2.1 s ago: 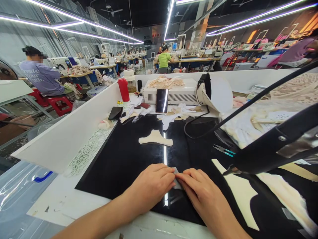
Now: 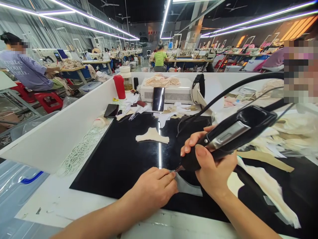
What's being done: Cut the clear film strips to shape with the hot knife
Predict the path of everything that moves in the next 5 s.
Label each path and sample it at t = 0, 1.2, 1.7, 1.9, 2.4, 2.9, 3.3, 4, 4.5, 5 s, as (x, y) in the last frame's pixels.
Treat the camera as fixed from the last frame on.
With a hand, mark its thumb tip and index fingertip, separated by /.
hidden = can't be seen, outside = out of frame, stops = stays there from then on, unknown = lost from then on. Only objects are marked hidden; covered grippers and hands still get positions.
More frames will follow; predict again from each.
black hot knife cutter: (229, 135) (219, 133) (213, 133) (219, 134) (232, 132) (310, 164) (310, 165) (287, 164) (314, 173) (303, 171)
translucent shaped film strip: (182, 184) (182, 184) (181, 184) (181, 184) (182, 185) (180, 185) (193, 195) (194, 197) stops
left hand: (178, 188)/(173, 187) (175, 186)/(174, 188) (175, 186)/(173, 188) (176, 187)/(173, 187) (178, 189)/(175, 187) (178, 192)/(176, 189) (198, 203)/(195, 190) (199, 199)/(195, 197) (200, 201)/(195, 198) (197, 206)/(197, 197)
right hand: (195, 143)/(206, 132) (191, 138)/(201, 130) (187, 138)/(198, 130) (192, 138)/(202, 129) (201, 138)/(210, 128) (254, 169)/(260, 152) (258, 171)/(267, 153) (252, 175)/(258, 156) (265, 180)/(269, 161) (262, 182)/(264, 161)

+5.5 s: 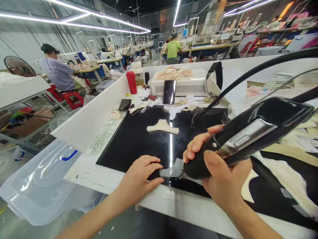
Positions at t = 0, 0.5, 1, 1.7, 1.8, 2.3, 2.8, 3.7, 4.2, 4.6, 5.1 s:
black hot knife cutter: (243, 137) (219, 131) (200, 132) (195, 130) (195, 130) (196, 134) (231, 145) (221, 126) (219, 127) (218, 132) (210, 139)
translucent shaped film strip: (175, 169) (177, 172) (174, 172) (172, 171) (171, 172) (171, 172) (177, 169) (185, 159) (184, 159) (183, 163) (179, 171)
left hand: (161, 179)/(163, 169) (161, 172)/(162, 173) (160, 172)/(163, 168) (159, 171)/(163, 166) (154, 167)/(160, 163) (152, 167)/(160, 165) (152, 173)/(163, 175) (176, 186)/(187, 161) (175, 188)/(186, 160) stops
right hand: (202, 149)/(212, 133) (183, 143)/(194, 129) (170, 141)/(182, 129) (168, 139)/(179, 128) (169, 139)/(179, 128) (168, 143)/(178, 131) (201, 153)/(211, 135) (194, 130)/(206, 120) (190, 131)/(204, 121) (190, 137)/(203, 127) (185, 147)/(195, 133)

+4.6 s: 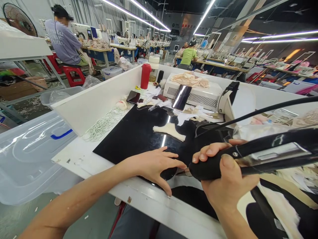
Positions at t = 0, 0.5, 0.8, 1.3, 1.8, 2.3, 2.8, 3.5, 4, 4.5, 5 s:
black hot knife cutter: (256, 155) (251, 161) (257, 158) (288, 150) (278, 145) (270, 153) (267, 151) (273, 154) (275, 153) (283, 175) (293, 172)
translucent shaped film strip: (186, 172) (180, 179) (182, 178) (180, 170) (178, 167) (179, 168) (178, 170) (179, 172) (179, 173) (179, 173) (184, 167)
left hand: (174, 196)/(189, 172) (174, 197)/(188, 171) (173, 195)/(184, 175) (166, 159)/(162, 162) (169, 153)/(171, 156) (178, 191)/(186, 170) (179, 196)/(186, 171) (180, 196)/(188, 172) (180, 196)/(189, 172) (179, 194)/(190, 172) (177, 175)/(180, 173)
right hand: (218, 151)/(232, 143) (215, 161)/(225, 148) (224, 158)/(232, 145) (241, 150)/(255, 138) (231, 141)/(250, 134) (227, 145)/(245, 142) (228, 146)/(245, 140) (228, 151)/(242, 142) (227, 153)/(243, 144) (237, 172)/(249, 158) (247, 165)/(263, 154)

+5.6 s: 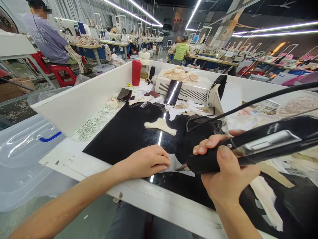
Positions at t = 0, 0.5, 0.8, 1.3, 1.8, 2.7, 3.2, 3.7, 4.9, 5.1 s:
black hot knife cutter: (256, 145) (254, 143) (257, 145) (255, 147) (251, 147) (264, 151) (266, 145) (274, 144) (274, 137) (270, 131)
left hand: (169, 168)/(172, 170) (168, 168)/(172, 171) (168, 181)/(173, 173) (169, 184)/(176, 174) (168, 185)/(177, 173) (171, 189)/(176, 172) (171, 191)/(180, 174) (170, 190)/(180, 174) (165, 160)/(169, 153) (163, 162)/(166, 157)
right hand: (215, 143)/(231, 134) (211, 141)/(227, 133) (215, 143)/(233, 135) (211, 147)/(227, 137) (208, 146)/(225, 137) (229, 143)/(248, 136) (224, 142)/(242, 135) (236, 138)/(253, 134) (235, 136)/(255, 134) (229, 136)/(244, 129)

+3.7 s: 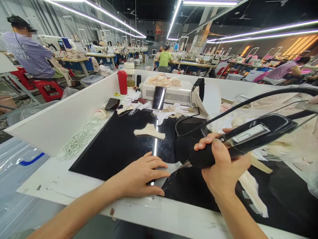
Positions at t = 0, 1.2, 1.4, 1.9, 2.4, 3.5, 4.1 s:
black hot knife cutter: (241, 139) (240, 133) (237, 128) (257, 130) stops
translucent shaped film strip: (170, 170) (164, 171) (165, 170) (160, 172) (151, 138) hidden hidden
left hand: (164, 197)/(173, 179) (157, 167)/(161, 158) (156, 169)/(158, 163) (155, 164)/(157, 165) (150, 139)/(149, 132) (144, 128)/(146, 125) (195, 182)/(199, 183)
right hand: (211, 138)/(226, 132) (211, 136)/(227, 131) (206, 136)/(219, 128) (170, 163)/(164, 151) (160, 139)/(159, 143) (147, 164)/(147, 166) (215, 187)/(210, 185)

